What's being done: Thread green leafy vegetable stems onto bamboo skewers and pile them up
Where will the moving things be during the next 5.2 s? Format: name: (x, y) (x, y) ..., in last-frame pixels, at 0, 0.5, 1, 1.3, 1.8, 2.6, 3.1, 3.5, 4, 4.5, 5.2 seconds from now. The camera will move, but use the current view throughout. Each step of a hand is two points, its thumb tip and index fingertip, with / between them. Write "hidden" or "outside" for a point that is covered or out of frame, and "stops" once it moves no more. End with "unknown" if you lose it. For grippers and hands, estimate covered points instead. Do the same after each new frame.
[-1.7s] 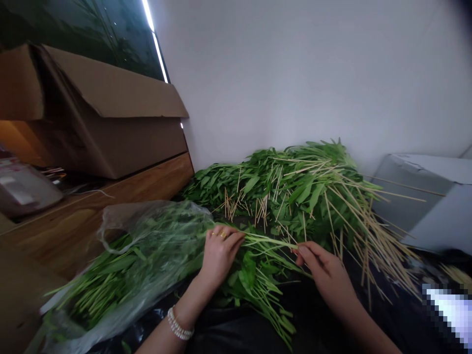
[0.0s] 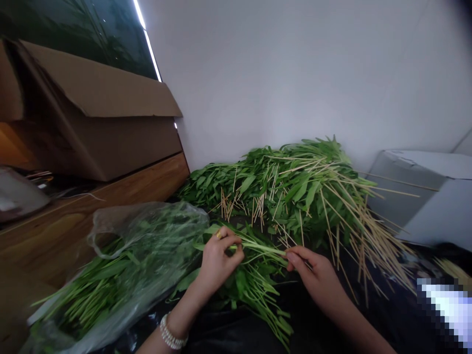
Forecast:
left hand: (239, 246)/(244, 247) (211, 225)/(218, 229) (251, 250)/(250, 242) (249, 251)/(253, 245) (228, 238)/(234, 242) (254, 258)/(260, 250) (248, 250)/(253, 253) (224, 227)/(229, 227) (262, 263)/(270, 259) (265, 275)/(263, 280) (284, 303)/(287, 284)
right hand: (288, 253)/(283, 262) (295, 247)/(291, 256) (290, 252)/(287, 264) (288, 254)/(287, 271) (287, 253)/(284, 267) (282, 262)/(278, 266) (280, 263)/(275, 270) (286, 259)/(281, 264) (280, 266)/(275, 272) (279, 275)/(275, 287) (300, 256)/(299, 259)

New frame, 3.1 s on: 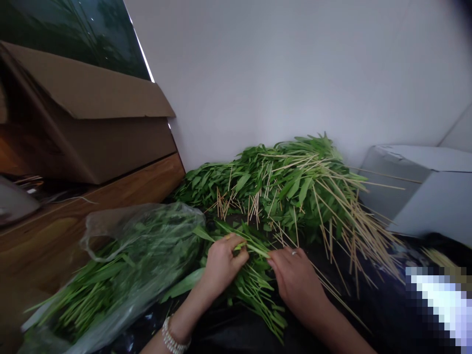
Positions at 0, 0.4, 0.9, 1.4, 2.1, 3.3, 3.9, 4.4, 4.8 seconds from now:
left hand: (242, 247)/(247, 250) (217, 226)/(223, 226) (256, 260)/(263, 256) (259, 271)/(257, 277) (277, 297)/(280, 279) (231, 237)/(233, 234) (235, 241)/(238, 235) (227, 237)/(230, 236) (234, 241)/(237, 239)
right hand: (273, 259)/(269, 266) (279, 255)/(274, 260) (274, 262)/(269, 268) (273, 270)/(269, 283) (294, 252)/(293, 255) (291, 246)/(291, 248) (290, 252)/(290, 256) (296, 246)/(296, 250) (296, 247)/(298, 252)

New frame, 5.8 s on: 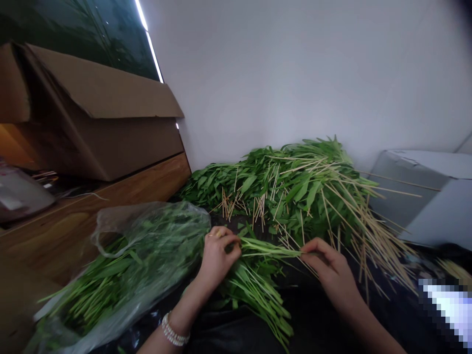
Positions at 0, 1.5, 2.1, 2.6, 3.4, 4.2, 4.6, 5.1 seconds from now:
small bunch of leafy green stems: (264, 248) (258, 248) (261, 246) (261, 254) (260, 244) (263, 255) (261, 256) (261, 236)
left hand: (234, 240)/(238, 242) (232, 241)/(235, 245) (242, 244)/(246, 242) (244, 253)/(249, 249) (214, 223)/(220, 228) (251, 258)/(256, 254) (245, 256)/(251, 257) (213, 226)/(215, 229)
right hand: (305, 251)/(306, 257) (294, 255)/(294, 261) (297, 254)/(297, 258) (294, 257)/(293, 263) (296, 253)/(295, 255) (292, 259)/(289, 263) (287, 261)/(285, 265) (294, 251)/(296, 254)

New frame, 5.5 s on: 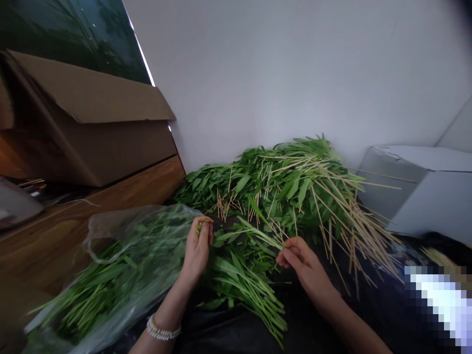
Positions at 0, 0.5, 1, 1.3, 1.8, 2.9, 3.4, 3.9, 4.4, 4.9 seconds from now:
small bunch of leafy green stems: (254, 232) (250, 242) (250, 251) (251, 251) (250, 241) (255, 250) (253, 254) (257, 234) (258, 236) (257, 253)
left hand: (209, 223)/(213, 224) (242, 249)/(250, 239) (245, 253)/(246, 248) (244, 256)/(249, 248) (225, 234)/(228, 236) (250, 257)/(258, 249) (248, 256)/(253, 254) (219, 228)/(224, 226) (228, 241)/(235, 239) (257, 260)/(271, 255)
right hand: (283, 248)/(286, 251) (276, 256)/(277, 259) (275, 264)/(271, 266) (274, 260)/(273, 263) (275, 252)/(278, 257) (273, 254)/(270, 260) (271, 265)/(262, 260) (288, 241)/(283, 242) (283, 249)/(277, 238) (275, 265)/(266, 264)

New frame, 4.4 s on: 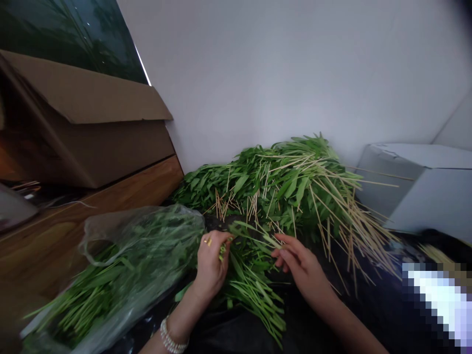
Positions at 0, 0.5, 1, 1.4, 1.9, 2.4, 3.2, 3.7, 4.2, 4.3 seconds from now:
small bunch of leafy green stems: (257, 236) (256, 253) (257, 263) (242, 255) hidden hidden hidden hidden hidden hidden
clear plastic bag of greens: (125, 272) (125, 272) (125, 272) (125, 272) (125, 272) (125, 272) (137, 276) (130, 277) stops
left hand: (226, 241)/(233, 239) (255, 260)/(269, 255) (256, 268)/(265, 263) (241, 249)/(249, 252) (282, 331)/(281, 282) (221, 278)/(228, 262) (138, 249)/(157, 229) (102, 293)/(98, 297) (88, 314)/(91, 309) (86, 302)/(89, 289)
right hand: (281, 248)/(275, 237) (274, 265)/(264, 264) (276, 267)/(268, 274) (275, 259)/(267, 267) (294, 247)/(284, 228) (279, 273)/(263, 271) stops

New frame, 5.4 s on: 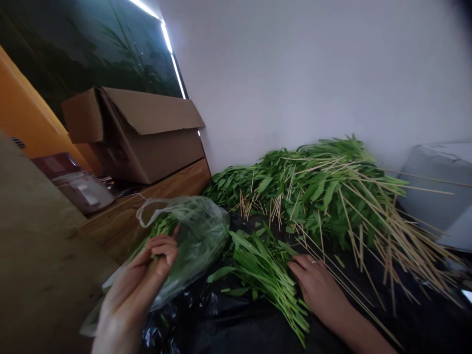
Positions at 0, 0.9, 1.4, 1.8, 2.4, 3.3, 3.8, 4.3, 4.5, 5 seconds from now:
loose pile of trimmed green stems: (267, 275) (267, 275) (267, 275) (267, 275) (267, 275) (267, 275) (276, 283) (276, 307) (273, 325) (267, 330)
thick handful of leafy greens: (164, 236) (212, 233) (217, 232) (218, 233) (202, 229) (268, 217) (271, 233) (270, 237) (271, 237) (278, 239)
clear plastic bag of greens: (179, 251) (179, 251) (179, 251) (179, 251) (159, 267) (162, 260) (159, 264) stops
left hand: (152, 242)/(157, 231) (242, 244)/(241, 238) (239, 242)/(242, 238) (242, 242)/(249, 235) (226, 260)/(212, 233) (202, 251)/(199, 230) (255, 292)/(278, 258) (260, 328)/(268, 293) outside/(266, 299) (266, 279)/(272, 275)
right hand: (304, 274)/(287, 269) (311, 264)/(297, 254) outside (246, 262)/(243, 243) (237, 244)/(232, 229) (314, 246)/(311, 242) (314, 259)/(309, 248) (310, 262)/(306, 246) (310, 259)/(308, 250) (328, 248)/(325, 248)

